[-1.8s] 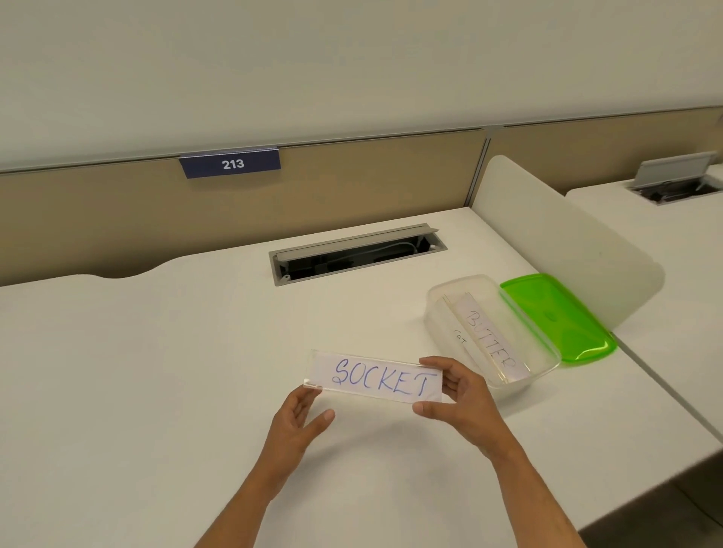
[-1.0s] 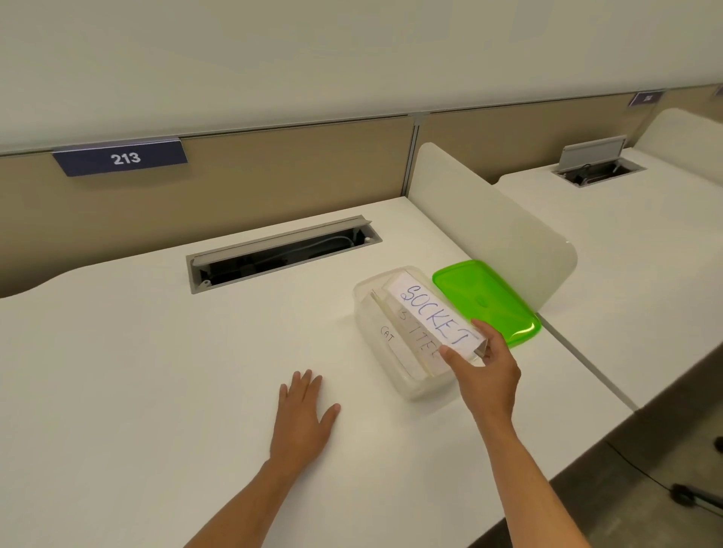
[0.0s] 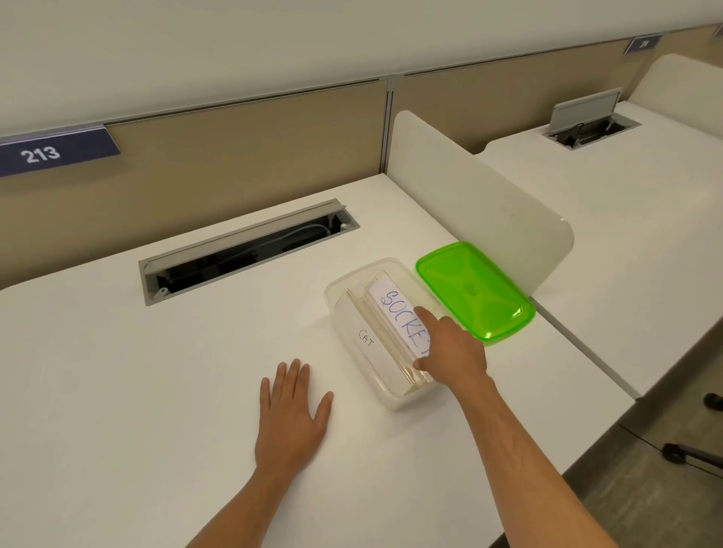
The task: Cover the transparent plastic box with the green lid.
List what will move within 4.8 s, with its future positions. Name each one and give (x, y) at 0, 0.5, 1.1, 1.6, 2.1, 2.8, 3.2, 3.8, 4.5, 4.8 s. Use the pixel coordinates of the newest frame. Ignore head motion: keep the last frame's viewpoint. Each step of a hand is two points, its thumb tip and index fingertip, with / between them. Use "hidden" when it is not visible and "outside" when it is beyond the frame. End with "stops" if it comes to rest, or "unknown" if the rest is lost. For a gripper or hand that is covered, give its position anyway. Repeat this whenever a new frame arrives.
green plastic lid: (474, 292) (474, 292) (474, 290) (471, 281) (465, 221) (397, 316) (395, 321) stops
left hand: (325, 394)/(302, 366) (326, 394)/(303, 365) (327, 394)/(303, 365) (326, 393)/(303, 365) (324, 392)/(305, 367) (328, 304)/(323, 301) (326, 292)/(323, 287) (328, 288)/(327, 295) stops
right hand: (413, 359)/(420, 304) (430, 315)/(436, 301) (471, 351)/(474, 338) (491, 318)/(492, 317) (531, 260)/(529, 258) (473, 323)/(467, 330) (474, 325)/(467, 335) (474, 324)/(466, 348) (475, 327)/(461, 342) (473, 328)/(460, 341)

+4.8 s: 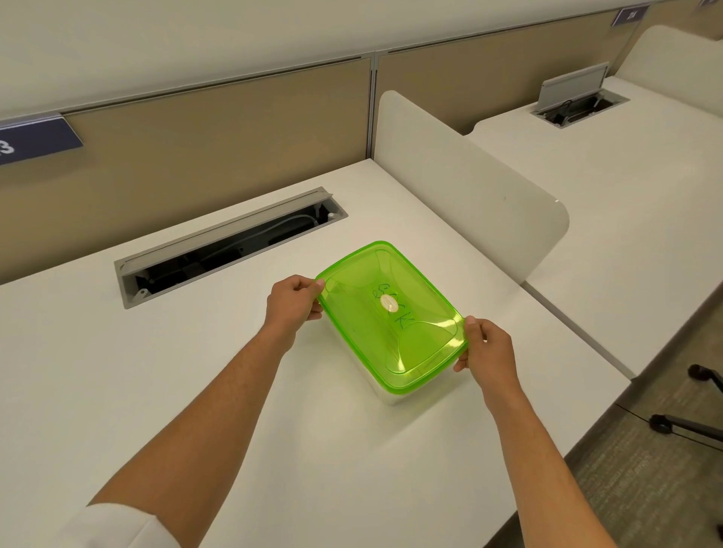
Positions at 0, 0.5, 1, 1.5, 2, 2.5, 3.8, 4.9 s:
left hand: (320, 282)/(318, 291) (321, 282)/(316, 289) (321, 280)/(322, 278) (318, 280)/(319, 280) (316, 285)/(317, 287) (318, 285)/(317, 290) (316, 282)/(318, 283) (343, 325)/(332, 333)
right hand: (469, 318)/(456, 332) (472, 318)/(458, 332) (472, 317)/(460, 336) (466, 322)/(462, 329) (458, 317)/(447, 311) (410, 263)/(405, 266) (381, 244)/(392, 255) (451, 319)/(447, 325)

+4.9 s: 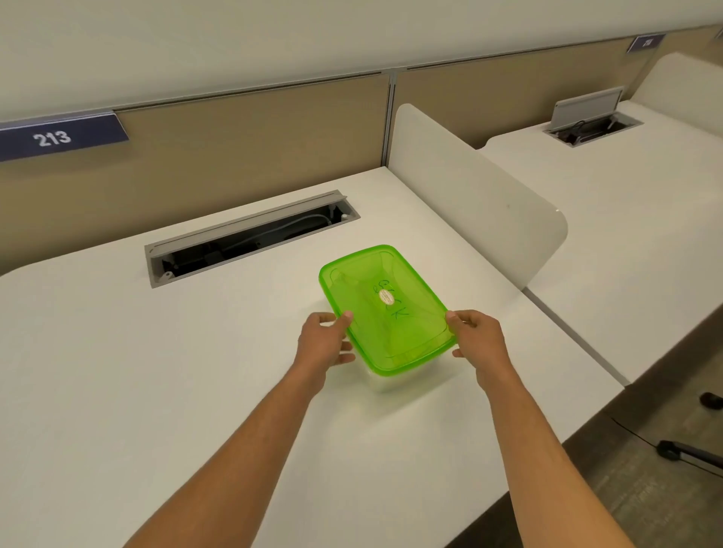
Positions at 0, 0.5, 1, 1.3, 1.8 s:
left hand: (349, 312)/(338, 320) (383, 352)/(355, 354) (378, 354)/(355, 354) stops
right hand: (450, 313)/(446, 319) (449, 320)/(446, 330) stops

